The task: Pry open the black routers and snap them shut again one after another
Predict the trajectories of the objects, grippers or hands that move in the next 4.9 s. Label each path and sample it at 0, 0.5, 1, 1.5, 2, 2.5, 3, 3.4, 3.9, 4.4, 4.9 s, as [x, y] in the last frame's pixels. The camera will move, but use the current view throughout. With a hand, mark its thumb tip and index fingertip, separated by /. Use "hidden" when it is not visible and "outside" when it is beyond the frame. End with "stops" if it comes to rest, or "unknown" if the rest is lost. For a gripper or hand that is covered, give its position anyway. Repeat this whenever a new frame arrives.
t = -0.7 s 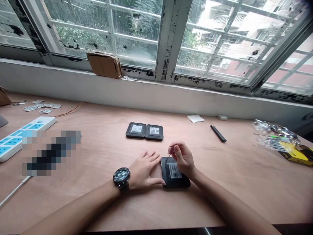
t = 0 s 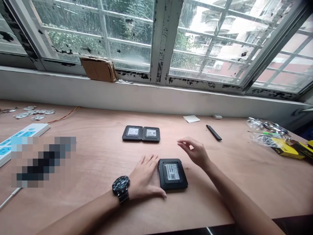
black router with green circuit board: [173, 176] [172, 175] [165, 172] [165, 172] [167, 172] [162, 171] [144, 172] [146, 169] [145, 169] [147, 168] [164, 169]
black router cover with label: [172, 173] [171, 172] [165, 169] [165, 170] [167, 170] [169, 164] [173, 165] [174, 166] [174, 166] [176, 167] [196, 160]
small red-handled screwdriver: [188, 146] [191, 154] stops
left hand: [168, 201]/[162, 158] [166, 195]/[164, 157] [158, 187]/[159, 153] [157, 189]/[158, 152] [158, 189]/[156, 150] [159, 189]/[154, 153] [143, 187]/[139, 161] [144, 185]/[140, 159] [132, 187]/[133, 154] [133, 183]/[141, 152] [148, 181]/[152, 156]
right hand: [180, 147]/[178, 145] [175, 161]/[173, 156] [161, 160]/[169, 156] [158, 157]/[167, 156] [160, 156]/[170, 159] [171, 156]/[174, 155] [184, 163]/[183, 165] [187, 166]/[184, 170] [188, 168]/[184, 159] [186, 180]/[182, 151] [203, 151]/[189, 138]

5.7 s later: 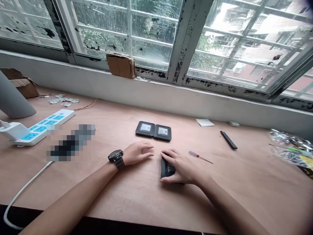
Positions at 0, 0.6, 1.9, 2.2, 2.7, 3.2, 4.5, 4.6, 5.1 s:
small red-handled screwdriver: [200, 157] [200, 157] [200, 157] [200, 157] [203, 146] [188, 154] [180, 154] [175, 153] [171, 151]
left hand: [153, 155]/[156, 148] [153, 155]/[156, 148] [164, 181]/[174, 179] [161, 176]/[170, 175] [163, 185]/[169, 160] [163, 186]/[168, 164] [152, 157]/[153, 152] stops
right hand: [163, 184]/[158, 155] [162, 181]/[161, 156] [180, 192]/[177, 159] [187, 170]/[182, 155] [200, 147]/[198, 144] [195, 148]/[187, 147] [185, 147]/[181, 149] [180, 147]/[176, 150] [174, 148]/[168, 147]

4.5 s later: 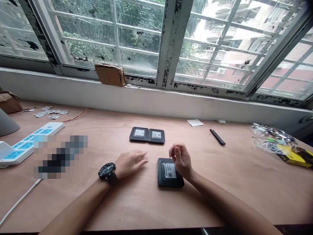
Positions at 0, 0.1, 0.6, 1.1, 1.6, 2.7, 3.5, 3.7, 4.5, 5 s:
black router with green circuit board: [170, 174] [170, 174] [170, 174] [171, 173] [170, 173] [118, 139] [136, 132] [143, 133] stops
black router cover with label: [170, 171] [170, 171] [170, 171] [171, 170] [170, 171] [118, 138] [136, 131] [143, 132] stops
black router with green circuit board: [156, 136] [156, 136] [156, 136] [156, 136] [156, 136] [156, 136] [167, 164] [168, 166] [169, 170] [171, 168]
black router cover with label: [156, 134] [156, 134] [156, 134] [156, 134] [156, 134] [156, 134] [167, 162] [168, 164] [169, 168] [171, 165]
black router with white label: [139, 134] [139, 134] [139, 134] [139, 134] [139, 134] [139, 134] [151, 135] [158, 136] stops
small red-handled screwdriver: [173, 155] [168, 155] [164, 153] [191, 148] hidden [194, 153] [194, 153] [194, 153] [189, 150] [187, 148]
left hand: [147, 161]/[148, 156] [147, 160]/[148, 156] [147, 160]/[148, 156] [150, 169]/[164, 163] [180, 195]/[185, 174] [127, 143]/[126, 133] [144, 136]/[143, 129] [152, 137]/[150, 129] [166, 181]/[168, 157] [166, 175]/[167, 155]
right hand: [177, 148]/[174, 151] [172, 149]/[169, 152] [167, 150]/[161, 150] [185, 148]/[186, 148] [181, 154]/[179, 155] [165, 155]/[163, 154] [173, 184]/[168, 168] [178, 171]/[173, 160] [182, 151]/[182, 152] [194, 144]/[191, 143]

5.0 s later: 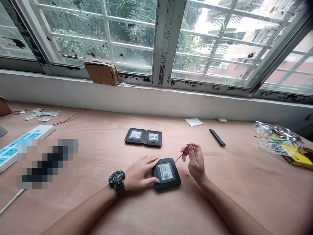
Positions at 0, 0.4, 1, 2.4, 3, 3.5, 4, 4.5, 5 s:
small red-handled screwdriver: [182, 154] [179, 158] [178, 157] [161, 155] [185, 153] [189, 154] stops
left hand: [160, 183]/[161, 160] [157, 179]/[158, 157] [156, 195]/[158, 159] [151, 188]/[150, 167] [160, 199]/[161, 161] [160, 193]/[158, 157] [155, 192]/[156, 157] [154, 193]/[155, 154] [154, 195]/[155, 154]
right hand: [190, 148]/[187, 147] [184, 156]/[182, 153] [183, 149]/[175, 152] [163, 152]/[157, 148] [180, 154]/[178, 153] [167, 168]/[168, 160] [159, 165]/[169, 161] stops

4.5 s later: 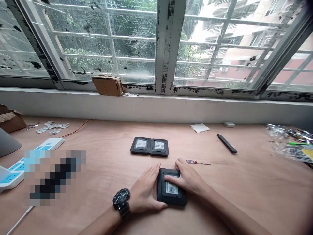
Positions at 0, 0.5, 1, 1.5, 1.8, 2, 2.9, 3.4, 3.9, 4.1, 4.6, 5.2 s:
black router with green circuit board: [172, 188] [172, 190] [172, 190] [145, 194] [147, 191] [148, 187] [151, 184] [152, 185] [152, 185] [152, 185] [153, 186] [165, 187]
black router cover with label: [172, 185] [172, 187] [173, 185] [188, 179] [186, 191] [177, 201] [183, 187] [183, 187] [183, 187] [183, 187] [186, 187] [200, 178]
left hand: [164, 208]/[162, 164] [164, 210]/[163, 164] [166, 209]/[164, 163] [137, 216]/[132, 185] [138, 207]/[137, 179] [138, 201]/[138, 176] [142, 206]/[143, 165] [137, 205]/[139, 171] [137, 204]/[139, 171] [137, 206]/[138, 171] [138, 201]/[144, 166] [148, 197]/[152, 166]
right hand: [167, 178]/[177, 172] [168, 179]/[178, 174] [176, 173]/[179, 175] [198, 183]/[192, 188] [201, 195]/[191, 204] [196, 194]/[189, 203] [200, 183]/[192, 183] [199, 207]/[189, 167] [199, 210]/[189, 166] [202, 210]/[190, 167] [200, 203]/[192, 165] [211, 177]/[202, 151]

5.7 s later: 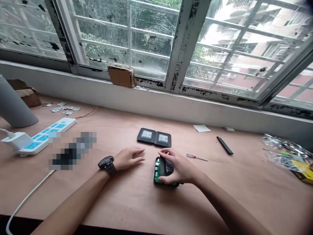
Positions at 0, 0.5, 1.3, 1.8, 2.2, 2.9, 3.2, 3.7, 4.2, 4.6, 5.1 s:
black router with green circuit board: [165, 174] [164, 173] [165, 174] [164, 174] [165, 175] [166, 174] [167, 174] [167, 173] [169, 178] [172, 177] [172, 177]
black router cover with label: [169, 168] [164, 170] [165, 170] [164, 171] [165, 172] [166, 171] [167, 171] [167, 171] [170, 176] [173, 174] [172, 174]
small red-handled screwdriver: [197, 157] [197, 157] [197, 157] [197, 157] [197, 157] [197, 157] [197, 157] [197, 157] [194, 156] [187, 158] [183, 160]
left hand: [145, 159]/[147, 151] [145, 159]/[147, 152] [145, 158]/[147, 152] [145, 158]/[147, 152] [145, 158]/[147, 153] [146, 161]/[149, 159] [154, 188]/[161, 183] [152, 185]/[161, 182] [162, 185]/[164, 168] [162, 183]/[166, 163] [162, 184]/[166, 165]
right hand: [161, 182]/[157, 154] [156, 186]/[153, 158] [154, 188]/[153, 160] [154, 187]/[154, 160] [155, 187]/[154, 162] [167, 198]/[166, 158] [171, 195]/[169, 163] [172, 195]/[167, 165] [192, 154]/[189, 153] [192, 155]/[188, 149] [186, 158]/[183, 156]

